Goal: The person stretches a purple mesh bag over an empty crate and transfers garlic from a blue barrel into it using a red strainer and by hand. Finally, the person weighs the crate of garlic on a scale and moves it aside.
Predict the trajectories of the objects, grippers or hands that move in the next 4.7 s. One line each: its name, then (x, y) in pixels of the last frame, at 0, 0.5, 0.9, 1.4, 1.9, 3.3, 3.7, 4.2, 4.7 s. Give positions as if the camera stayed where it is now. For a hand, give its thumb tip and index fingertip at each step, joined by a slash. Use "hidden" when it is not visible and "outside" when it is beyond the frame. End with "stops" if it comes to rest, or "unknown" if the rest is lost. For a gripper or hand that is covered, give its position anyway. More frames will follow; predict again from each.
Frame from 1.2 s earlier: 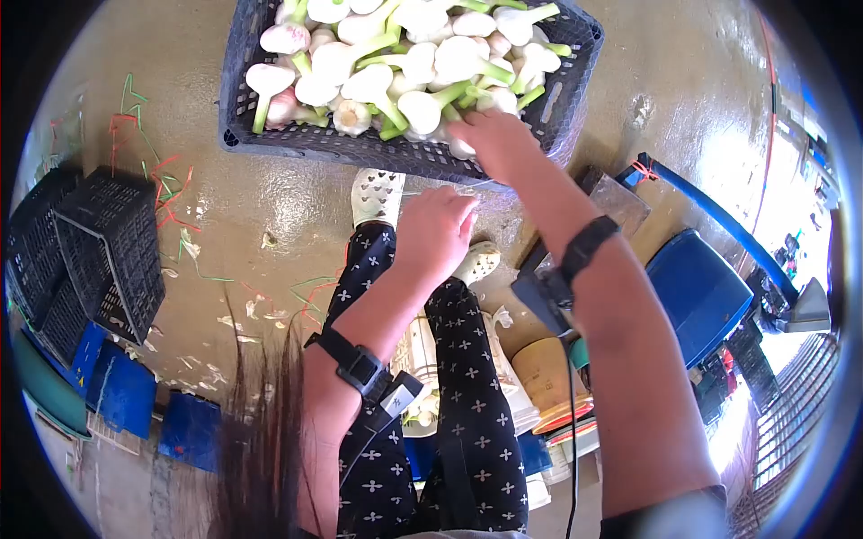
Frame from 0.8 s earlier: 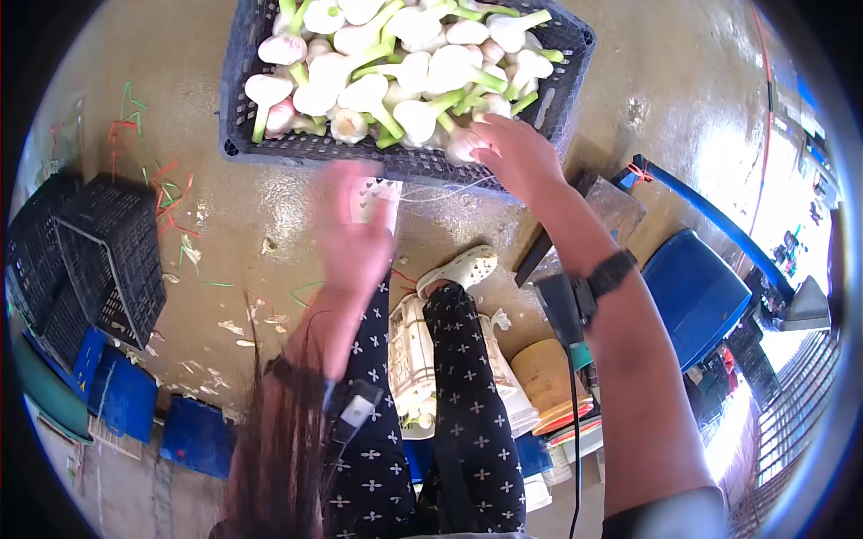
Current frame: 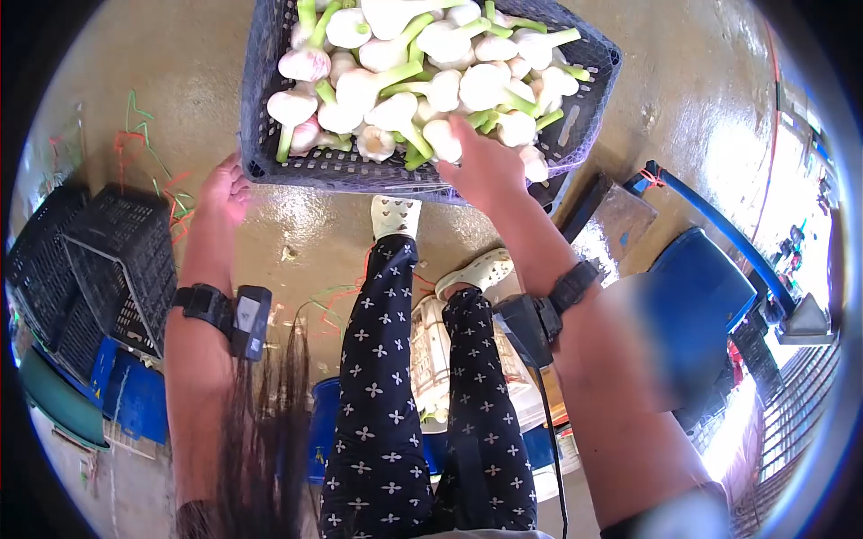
large white garlic bulb: (442, 139) (480, 147) (540, 182) (549, 319) (472, 441) hidden hidden hidden hidden
small white garlic bulb: (376, 141) (376, 141) (378, 146) (327, 127) (470, 464) hidden hidden hidden hidden
left hand: (241, 152)/(238, 160) (221, 132)/(211, 133) (381, 148)/(352, 136) (359, 144)/(315, 130) (452, 466)/(474, 462) (402, 436)/(407, 430) (403, 436)/(407, 428) (406, 441)/(408, 433) (396, 417)/(398, 409)
right hand: (451, 168)/(454, 126) (478, 173)/(484, 134) (543, 200)/(524, 164) (556, 338)/(540, 299) (472, 447)/(472, 433) (408, 472)/(405, 468) (426, 466)/(424, 474) (402, 476)/(402, 477) (422, 469)/(408, 468)

